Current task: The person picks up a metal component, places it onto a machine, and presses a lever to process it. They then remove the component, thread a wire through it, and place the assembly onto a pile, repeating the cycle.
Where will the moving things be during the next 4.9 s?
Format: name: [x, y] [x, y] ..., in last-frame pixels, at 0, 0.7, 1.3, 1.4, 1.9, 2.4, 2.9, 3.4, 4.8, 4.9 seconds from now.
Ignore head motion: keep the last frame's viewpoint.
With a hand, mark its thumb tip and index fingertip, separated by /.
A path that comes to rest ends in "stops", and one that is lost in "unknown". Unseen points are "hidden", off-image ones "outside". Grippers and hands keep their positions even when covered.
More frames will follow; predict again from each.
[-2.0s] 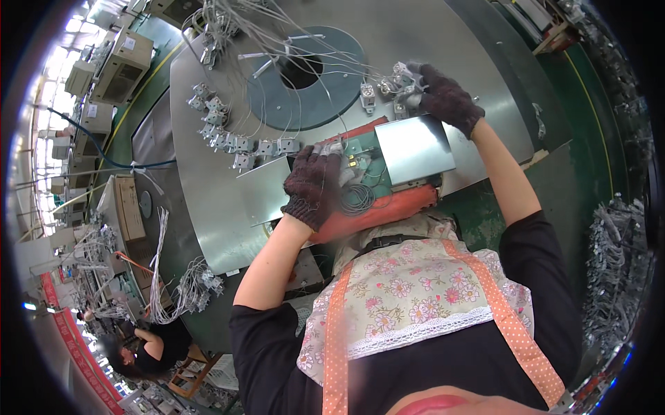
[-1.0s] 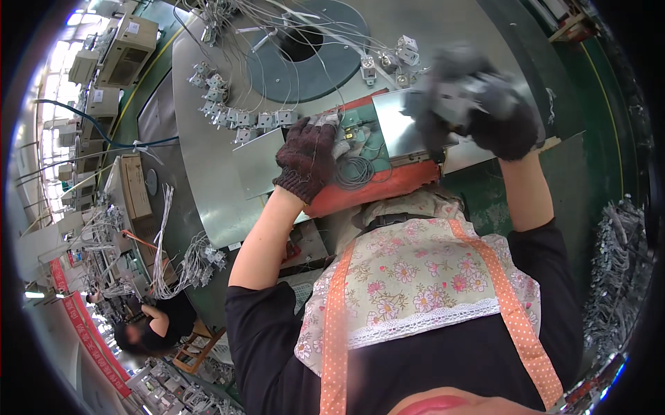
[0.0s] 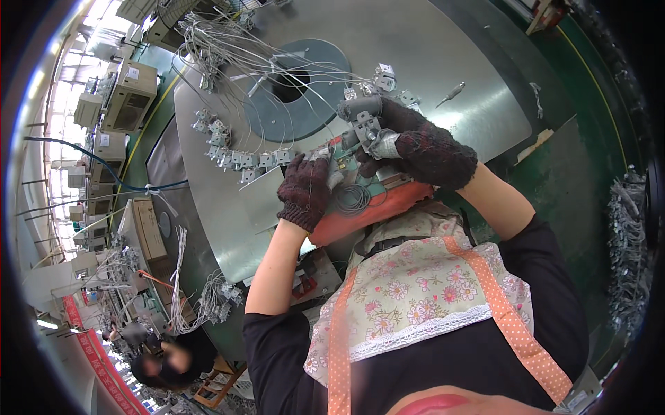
metal thermostat with capillary wire: [368, 132] [416, 109] [340, 164] [340, 164] [341, 163] [332, 156] [329, 157] [324, 157] stops
metal thermostat with capillary wire: hidden hidden hidden hidden hidden hidden [425, 64] [402, 135] [351, 134] [353, 135]
left hand: [338, 177]/[325, 152] [346, 174]/[330, 153] [292, 139]/[293, 134] [285, 142]/[284, 138] [312, 157]/[305, 143] [352, 174]/[338, 151] [349, 177]/[333, 152] [345, 174]/[328, 152] [334, 175]/[336, 157] [334, 176]/[336, 157]
right hand: [377, 143]/[346, 111] [430, 111]/[389, 106] [359, 164]/[338, 156] [358, 165]/[338, 158] [356, 173]/[337, 152] [366, 125]/[340, 102] [420, 69]/[404, 55] [416, 133]/[369, 113] [379, 147]/[333, 109] [380, 149]/[333, 110]

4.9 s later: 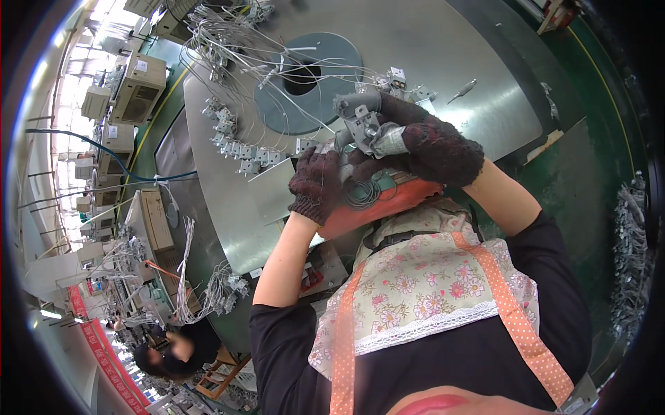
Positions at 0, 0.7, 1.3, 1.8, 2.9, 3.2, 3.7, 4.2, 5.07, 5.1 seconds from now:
metal thermostat with capillary wire: [330, 151] [334, 147] [333, 153] [342, 139] hidden hidden hidden hidden hidden hidden
metal thermostat with capillary wire: [364, 127] [373, 121] [422, 107] [367, 141] [345, 147] [341, 148] [329, 152] stops
left hand: [343, 168]/[345, 150] [349, 169]/[337, 150] [352, 173]/[339, 150] [347, 139]/[338, 125] [355, 173]/[355, 154] [353, 169]/[344, 146] [345, 169]/[334, 153] [345, 174]/[329, 145] [344, 174]/[329, 154] [345, 174]/[331, 153]
right hand: [391, 141]/[345, 102] [386, 142]/[354, 105] [392, 135]/[380, 113] [374, 162]/[352, 133] [358, 179]/[340, 147] [367, 139]/[349, 115] [384, 99]/[377, 85] [389, 84]/[375, 64] [407, 106]/[376, 102] [402, 107]/[371, 101]

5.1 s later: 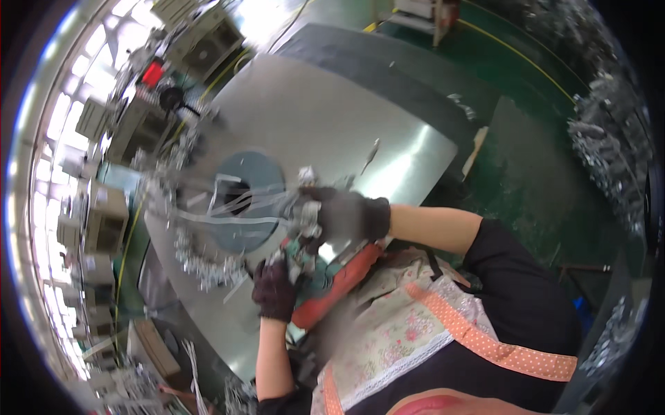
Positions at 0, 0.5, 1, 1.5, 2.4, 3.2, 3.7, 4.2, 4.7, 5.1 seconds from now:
metal thermostat with capillary wire: [303, 216] [295, 228] [307, 209] [294, 234] [297, 230] [294, 256] [297, 257] [293, 254] [288, 250] [284, 252]
left hand: [301, 271]/[283, 258] [305, 267]/[285, 249] [304, 264]/[285, 247] [303, 267]/[286, 249] [306, 265]/[288, 248] [260, 255]/[253, 247] [242, 258]/[234, 253] [314, 265]/[304, 246] [310, 264]/[290, 248] [308, 266]/[288, 250]
right hand: [305, 213]/[284, 216] [310, 233]/[277, 211] [308, 214]/[294, 196] [308, 239]/[278, 214] [311, 241]/[284, 214] [308, 259]/[293, 251] [310, 257]/[294, 251] [310, 268]/[274, 243] [320, 172]/[298, 151] [356, 172]/[348, 167]

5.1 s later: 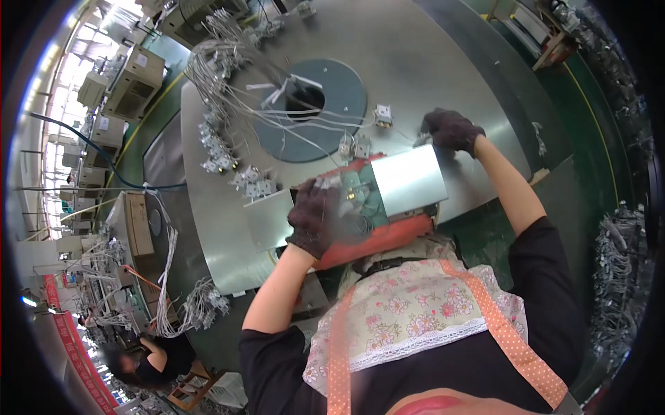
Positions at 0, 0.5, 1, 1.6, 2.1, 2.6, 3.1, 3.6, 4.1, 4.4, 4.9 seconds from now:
metal thermostat with capillary wire: [424, 139] [420, 146] [419, 185] [394, 168] [397, 172] [398, 171] [416, 155] [339, 197] [335, 190] [335, 187] [334, 183]
metal thermostat with capillary wire: [382, 115] [382, 115] hidden hidden hidden hidden hidden hidden hidden hidden [354, 154]
left hand: [351, 207]/[338, 181] [353, 210]/[339, 184] [351, 206]/[338, 177] [352, 206]/[340, 185] [352, 206]/[340, 183] [352, 205]/[339, 181] [351, 202]/[336, 177] [277, 176]/[277, 168] [299, 172]/[292, 163] [352, 207]/[352, 188] [345, 199]/[342, 189]
right hand: [435, 140]/[428, 130] [416, 152]/[404, 129] [451, 165]/[393, 133] [409, 165]/[367, 121] [399, 179]/[370, 127] [406, 182]/[376, 135] [458, 142]/[402, 130] [362, 201]/[342, 188] [357, 200]/[342, 179] [354, 211]/[333, 170] [364, 159]/[360, 133]

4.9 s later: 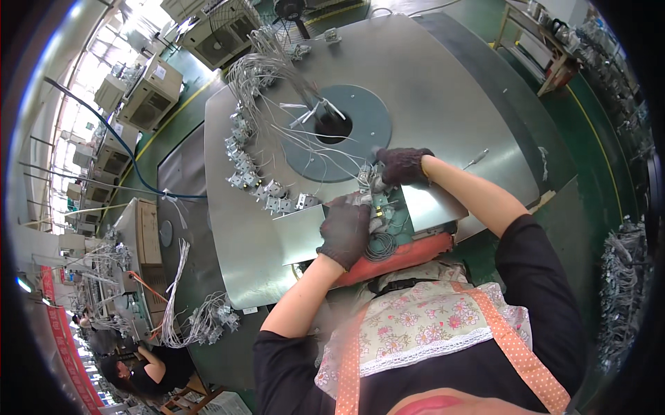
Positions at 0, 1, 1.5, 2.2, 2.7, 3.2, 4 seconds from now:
metal thermostat with capillary wire: [378, 174] [411, 164] [384, 165] [390, 166] [401, 165] [384, 184] [370, 212]
left hand: [368, 218]/[365, 208] [375, 222]/[362, 197] [374, 223]/[362, 197] [376, 222]/[363, 197] [371, 218]/[369, 200] [378, 219]/[370, 200] [277, 198]/[278, 188]
right hand: [388, 180]/[383, 156] [394, 180]/[383, 145] [383, 152]/[371, 153] [404, 173]/[378, 149] [400, 177]/[388, 160] [392, 187]/[379, 177] [383, 214]/[369, 203]

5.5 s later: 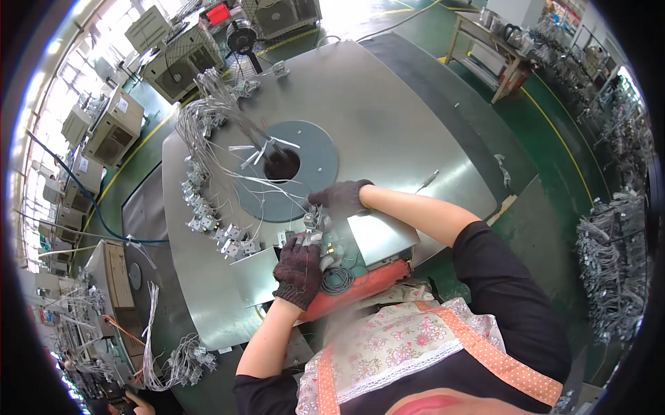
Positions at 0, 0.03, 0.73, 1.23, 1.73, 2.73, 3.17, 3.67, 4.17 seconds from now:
metal thermostat with capillary wire: [311, 240] [310, 240] [309, 245] [313, 237] [312, 237] [314, 238] [262, 247] hidden hidden
metal thermostat with capillary wire: [323, 219] [323, 219] [335, 169] [340, 199] [324, 205] [315, 214] [325, 223] [312, 249] [310, 250]
left hand: [331, 260]/[318, 240] [331, 260]/[318, 240] [328, 264]/[316, 242] [333, 258]/[317, 235] [334, 258]/[320, 237] [331, 257]/[322, 237] [269, 251]/[267, 239] [254, 227]/[243, 209] [282, 244]/[276, 227]
right hand: [336, 224]/[311, 201] [337, 222]/[312, 202] [348, 193]/[332, 180] [341, 189]/[329, 184] [323, 188]/[301, 190] [326, 217]/[307, 196] [330, 223]/[327, 219] [333, 253]/[324, 244] [333, 252]/[320, 239]

